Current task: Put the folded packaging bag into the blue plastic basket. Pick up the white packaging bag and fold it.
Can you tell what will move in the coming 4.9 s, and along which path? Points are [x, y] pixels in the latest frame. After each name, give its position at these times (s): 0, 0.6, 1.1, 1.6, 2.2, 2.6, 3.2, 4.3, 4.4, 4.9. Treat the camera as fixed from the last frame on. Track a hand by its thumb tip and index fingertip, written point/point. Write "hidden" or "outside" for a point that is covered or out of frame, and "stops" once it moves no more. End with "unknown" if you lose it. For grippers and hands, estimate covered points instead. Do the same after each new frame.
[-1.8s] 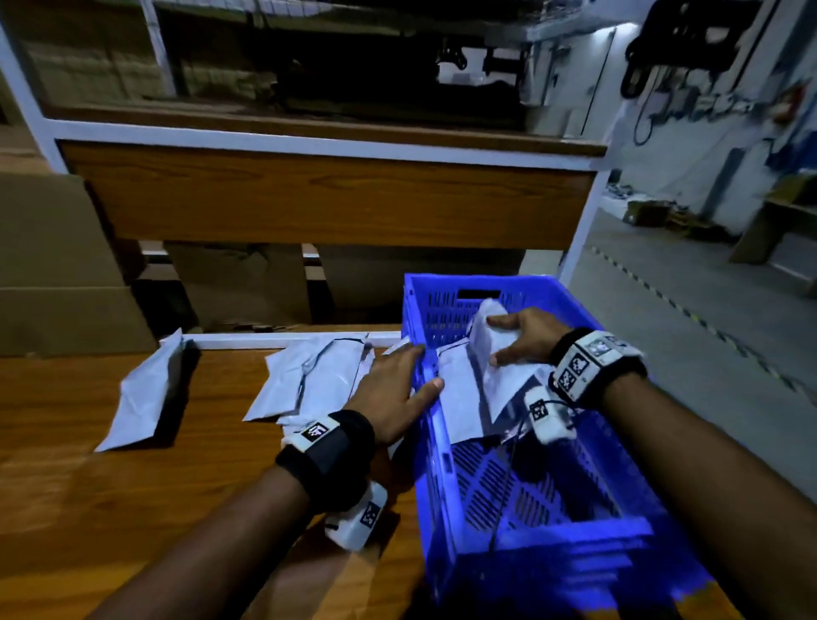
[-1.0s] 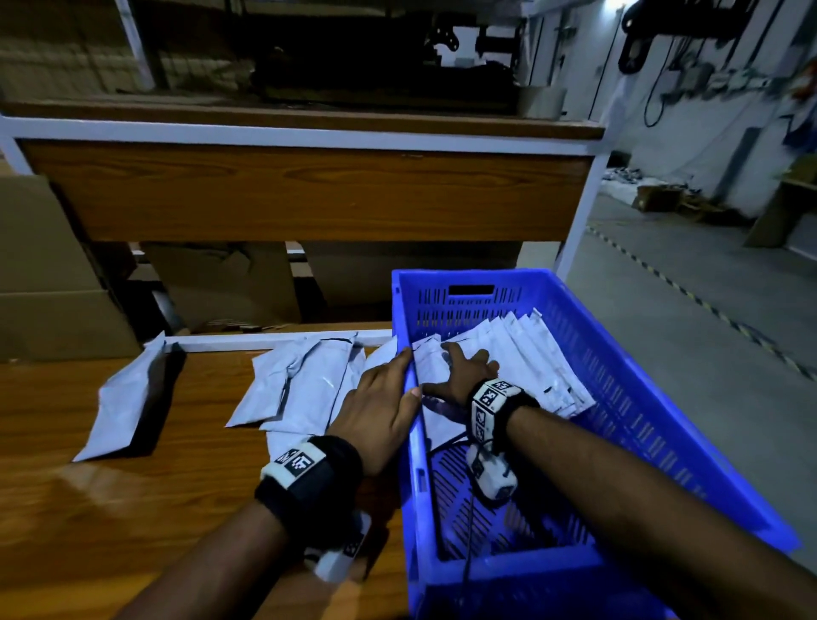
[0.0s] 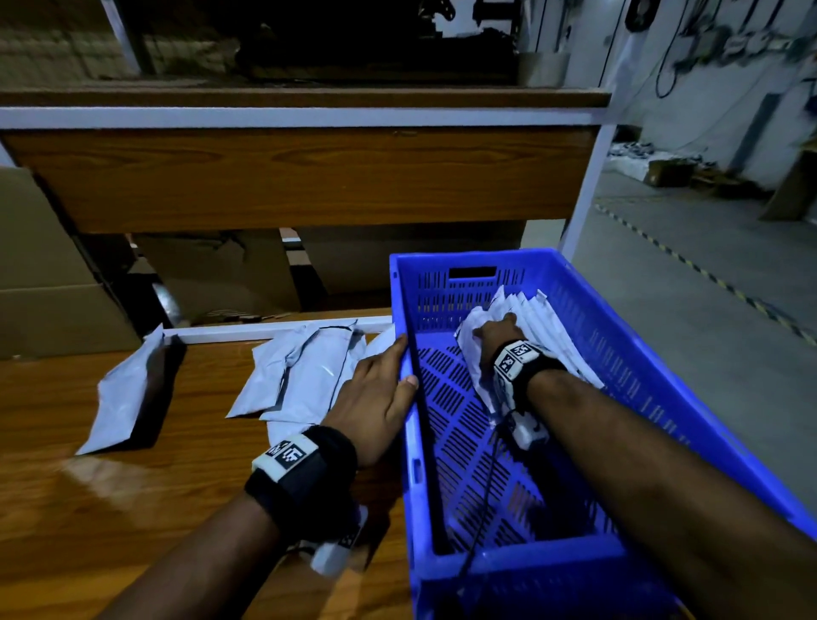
white packaging bag: [477, 354] [476, 367] [439, 367] stops
white packaging bag: [314, 377] [314, 377] [314, 377] [314, 377] [307, 368] [286, 397] [204, 599] [201, 597] [197, 600] [207, 593]
left hand: [414, 373]/[407, 332] [414, 375]/[405, 333] [334, 386]/[327, 341] [129, 445]/[143, 390] [130, 471]/[143, 422] [125, 498]/[130, 430] [90, 607]/[105, 550] outside/[185, 554] outside/[184, 555] [175, 615]/[187, 551]
right hand: [480, 347]/[486, 323] [466, 364]/[474, 315] [399, 314]/[413, 265] [240, 435]/[276, 402] [285, 406]/[291, 404] [288, 404]/[292, 393] [258, 558]/[267, 557] outside/[195, 567] outside/[190, 566] outside/[216, 591]

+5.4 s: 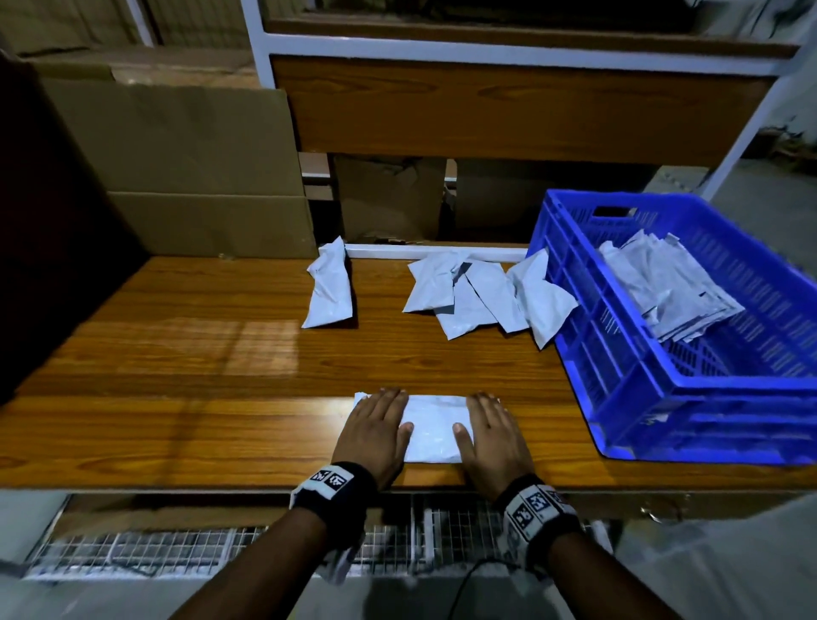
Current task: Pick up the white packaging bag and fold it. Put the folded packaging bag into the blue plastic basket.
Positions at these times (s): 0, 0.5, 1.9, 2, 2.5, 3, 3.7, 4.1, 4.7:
white packaging bag: [430, 428] [427, 444] [438, 431] [440, 432] [437, 432] [436, 433] [443, 418] [476, 357] [673, 230]
left hand: [409, 423]/[405, 394] [398, 478]/[394, 413] [431, 428]/[427, 392] [430, 428]/[424, 395] [425, 430]/[416, 397] [404, 427]/[399, 393] [352, 402]/[346, 390] [454, 362]/[451, 327] [625, 285]/[598, 250]
right hand: [460, 425]/[469, 397] [458, 489]/[466, 418] [435, 435]/[436, 411] [439, 430]/[438, 404] [447, 432]/[450, 399] [467, 438]/[480, 397] [466, 440]/[471, 390] [476, 391]/[483, 332] [666, 241]/[674, 191]

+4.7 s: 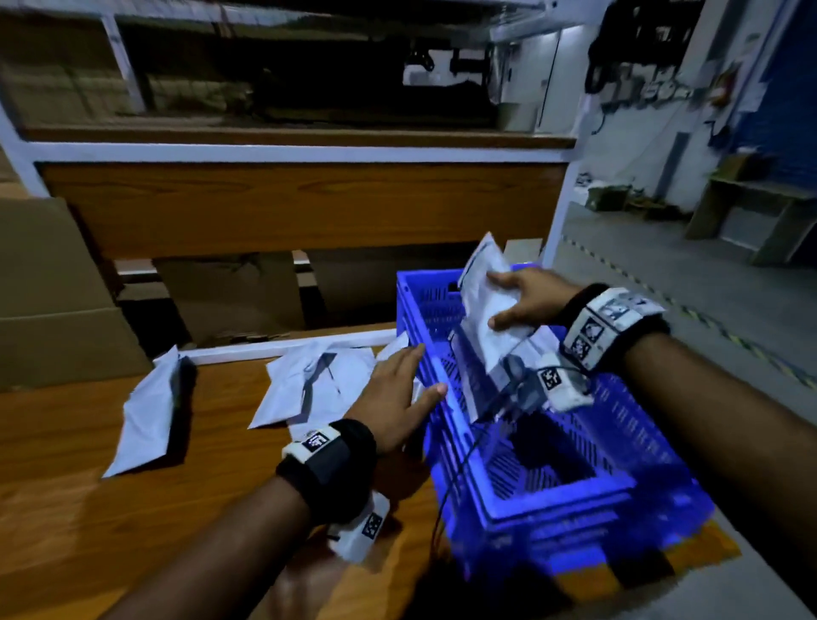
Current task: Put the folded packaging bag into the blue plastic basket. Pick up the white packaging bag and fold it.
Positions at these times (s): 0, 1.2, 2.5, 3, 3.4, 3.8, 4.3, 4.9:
white packaging bag: [493, 313] [461, 361] stops
white packaging bag: [396, 348] [392, 370] outside [223, 611] outside outside stops
left hand: [444, 384]/[423, 343] [412, 426]/[407, 389] outside/[222, 582] outside/[226, 574] outside/[210, 601] outside/[227, 615] outside/[230, 597] outside/[231, 585]
right hand: [487, 326]/[492, 273] [439, 348]/[437, 311] outside/[228, 579] outside/[245, 591] outside/[237, 574] outside/[247, 611] outside/[249, 607] outside/[249, 610]

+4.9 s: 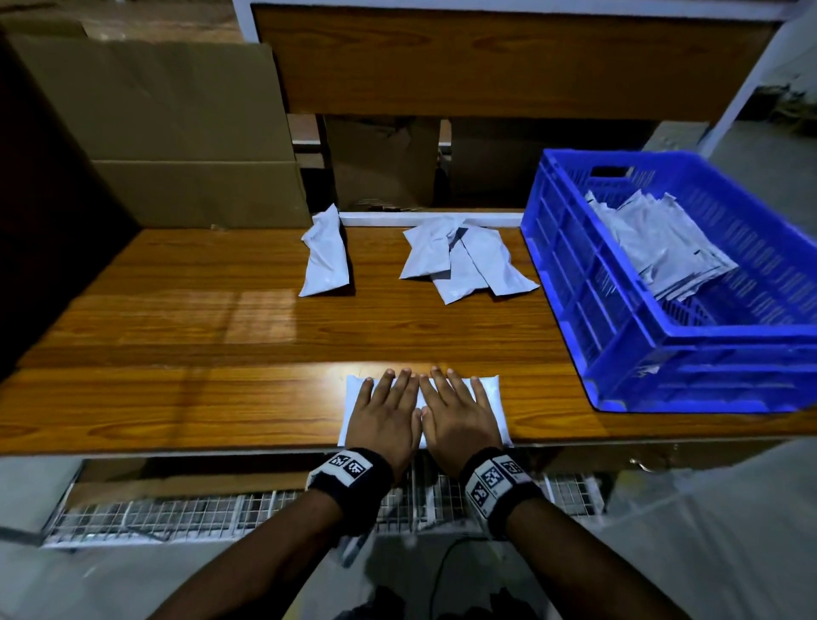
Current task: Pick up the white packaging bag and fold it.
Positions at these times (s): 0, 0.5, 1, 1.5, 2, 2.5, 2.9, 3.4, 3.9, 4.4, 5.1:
white packaging bag: [423, 410] [425, 414] [427, 415] [425, 415] [435, 402] [433, 412] [427, 408] [426, 410] [427, 411] [431, 411] [419, 387]
left hand: [417, 410]/[414, 376] [412, 413]/[410, 378] [386, 410]/[384, 374] [383, 435]/[370, 376] [365, 393]/[360, 403] [408, 410]/[404, 379] [427, 412]/[422, 376] [405, 412]/[397, 372] [388, 414]/[377, 374] [382, 415]/[371, 374] [335, 388]/[338, 360]
right hand: [426, 417]/[425, 394] [442, 414]/[441, 380] [470, 412]/[465, 376] [466, 445]/[469, 382] [504, 397]/[512, 358] [472, 396]/[469, 379] [436, 417]/[434, 385] [451, 414]/[452, 374] [471, 418]/[477, 378] [479, 421]/[486, 376] [442, 403]/[443, 346]

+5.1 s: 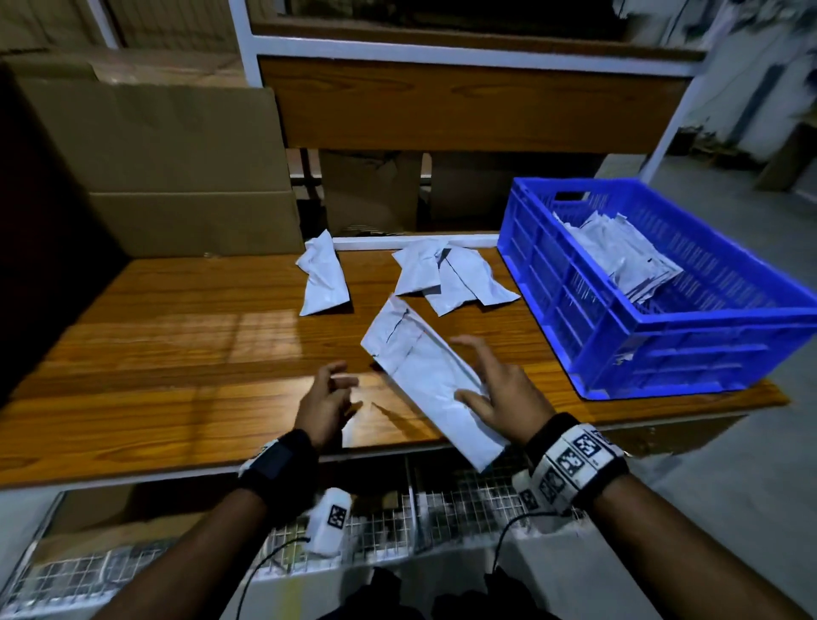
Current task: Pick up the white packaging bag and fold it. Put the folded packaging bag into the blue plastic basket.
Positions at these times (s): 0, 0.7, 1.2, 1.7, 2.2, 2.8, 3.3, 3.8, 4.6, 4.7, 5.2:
white packaging bag: [434, 380] [501, 284] [623, 162] [572, 244] [564, 251] [569, 243] [583, 243] stops
white packaging bag: [480, 277] [480, 277] [480, 277] [480, 277] [480, 277] [480, 277] [480, 277] [471, 268] [488, 269] [489, 267] [452, 370]
left hand: [348, 393]/[348, 367] [472, 291]/[474, 284] [574, 232]/[552, 219] [602, 244]/[577, 224] [602, 243]/[580, 224] [595, 247]/[578, 225] [555, 237]/[534, 213] [414, 359]/[413, 323] [404, 368]/[400, 331] [412, 354]/[402, 309] [394, 368]/[392, 353]
right hand: [454, 394]/[453, 341] [509, 321]/[518, 261] [624, 185]/[637, 134] [573, 265]/[581, 253] [570, 266]/[567, 233] [559, 279]/[553, 267] [565, 185]/[557, 164] [464, 293]/[464, 271] [509, 265]/[508, 247] [523, 259]/[519, 241] [509, 351]/[501, 345]

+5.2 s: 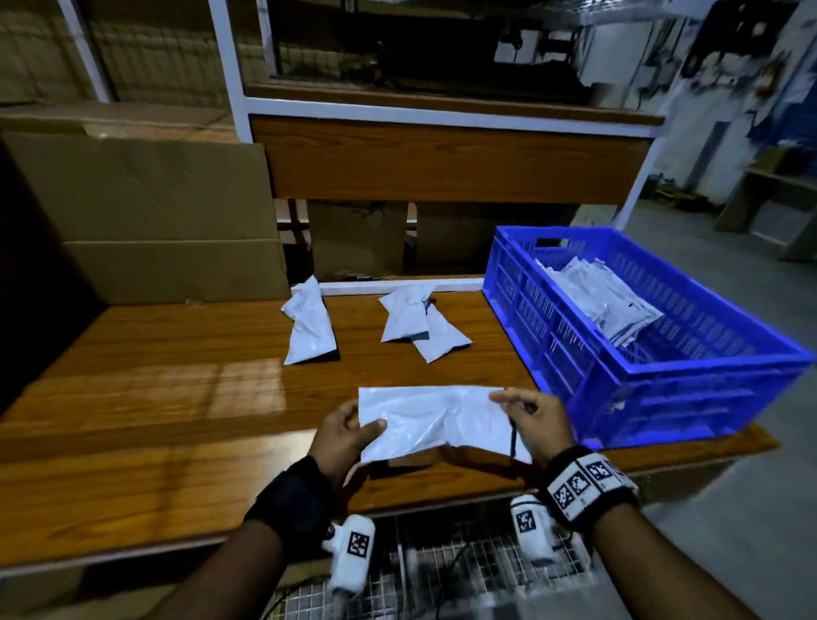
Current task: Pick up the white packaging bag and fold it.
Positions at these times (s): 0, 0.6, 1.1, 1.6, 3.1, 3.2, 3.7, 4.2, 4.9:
white packaging bag: [442, 421] [435, 455] [437, 467] [436, 469] [429, 473] [431, 478] [431, 464] stops
left hand: [383, 425]/[381, 407] [386, 461]/[354, 429] [428, 476]/[422, 455] [430, 473]/[421, 439] [406, 525]/[387, 453] [368, 538]/[384, 468] [367, 465]/[342, 443] [428, 466]/[421, 432] [421, 472]/[402, 435]
right hand: [501, 402]/[492, 397] [501, 457]/[502, 421] [442, 470]/[432, 446] [439, 479]/[431, 445] [482, 515]/[479, 438] [504, 514]/[480, 445] [502, 457]/[510, 419] [438, 472]/[431, 448] [462, 464]/[457, 429]

